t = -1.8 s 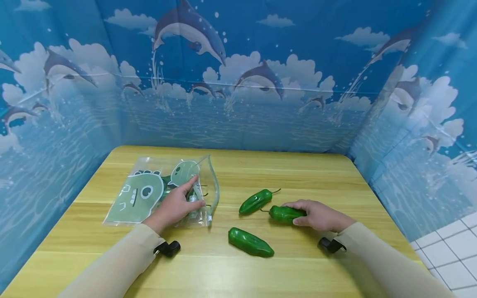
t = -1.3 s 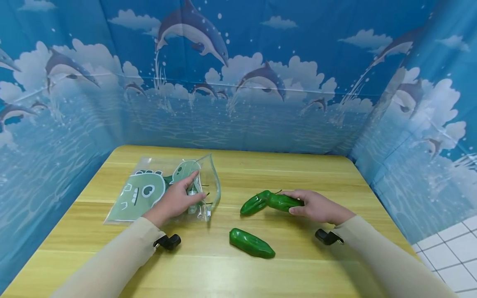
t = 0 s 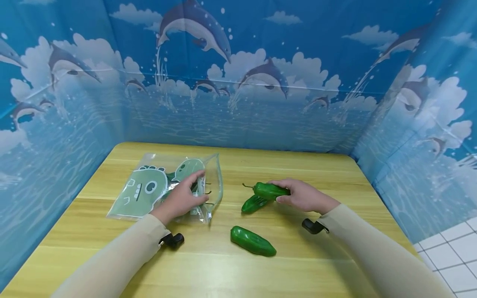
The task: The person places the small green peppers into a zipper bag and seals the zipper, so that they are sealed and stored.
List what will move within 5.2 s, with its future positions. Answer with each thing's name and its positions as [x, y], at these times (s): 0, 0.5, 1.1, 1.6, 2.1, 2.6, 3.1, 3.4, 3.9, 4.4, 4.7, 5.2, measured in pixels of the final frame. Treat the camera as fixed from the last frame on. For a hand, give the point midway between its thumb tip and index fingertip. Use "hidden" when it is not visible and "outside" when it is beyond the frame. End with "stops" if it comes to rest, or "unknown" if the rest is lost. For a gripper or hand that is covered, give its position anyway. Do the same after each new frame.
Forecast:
small green pepper: [270, 191] [249, 186] [232, 189] [222, 189] [221, 190] [219, 189] [218, 189] [216, 188] stops
right hand: [278, 191] [260, 185] [242, 186] [235, 188] [234, 187] [232, 188] [233, 188] [232, 188] [230, 188] stops

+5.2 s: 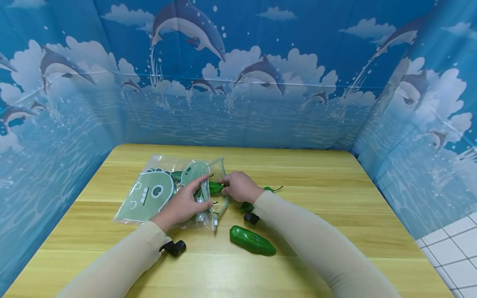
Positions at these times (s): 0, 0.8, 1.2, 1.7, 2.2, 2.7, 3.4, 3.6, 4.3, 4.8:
small green pepper: [247, 206] [247, 206] [247, 206] [247, 206] [247, 206] [247, 206] [247, 206] [247, 206] [261, 203] [260, 205]
right hand: [226, 187] [226, 187] [225, 187] [231, 182] [241, 180] [253, 184] [263, 189] [265, 192] [266, 197] [266, 199]

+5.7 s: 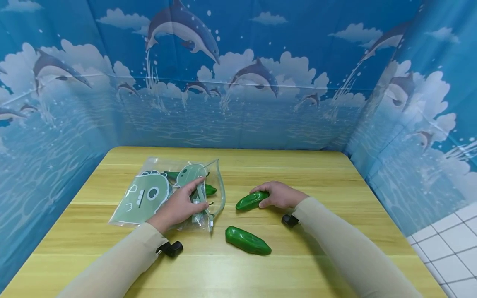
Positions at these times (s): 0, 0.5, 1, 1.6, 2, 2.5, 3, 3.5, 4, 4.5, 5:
small green pepper: [253, 200] [253, 200] [252, 201] [250, 194] [243, 188] [236, 186] [229, 189] [222, 189] [219, 191] stops
right hand: [261, 200] [261, 200] [261, 199] [259, 192] [255, 186] [247, 184] [241, 187] [233, 189] [234, 189] [230, 191] [226, 191]

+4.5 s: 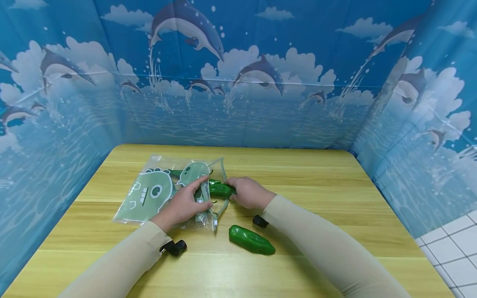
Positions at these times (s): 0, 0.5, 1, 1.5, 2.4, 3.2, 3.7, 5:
small green pepper: [221, 190] [219, 192] [218, 192] [215, 192] [214, 192] [211, 190] [210, 190] [203, 191]
right hand: [233, 190] [230, 191] [230, 191] [227, 190] [240, 197] [231, 193] [236, 197] [229, 192]

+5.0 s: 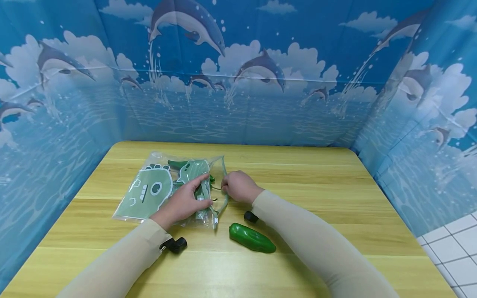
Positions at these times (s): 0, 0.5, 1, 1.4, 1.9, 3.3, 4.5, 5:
right hand: [229, 189] [230, 190] [232, 189] [234, 196] [241, 213] [254, 236] stops

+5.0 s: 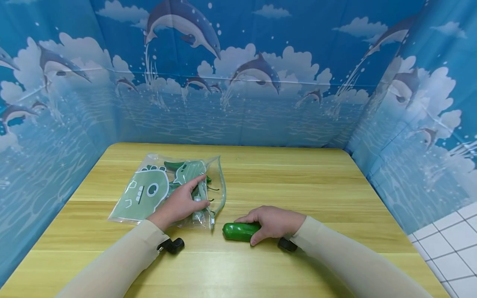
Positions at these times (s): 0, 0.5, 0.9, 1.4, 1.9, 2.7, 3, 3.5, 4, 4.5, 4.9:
plump green pepper: [245, 232] [245, 233] [241, 213] [232, 201] [225, 205] [220, 208] [220, 207] [219, 206] [217, 203] [217, 201] [213, 199]
right hand: [249, 235] [248, 235] [244, 214] [236, 202] [232, 203] [225, 207] [227, 206] [228, 202] [227, 205] [232, 200] [227, 199]

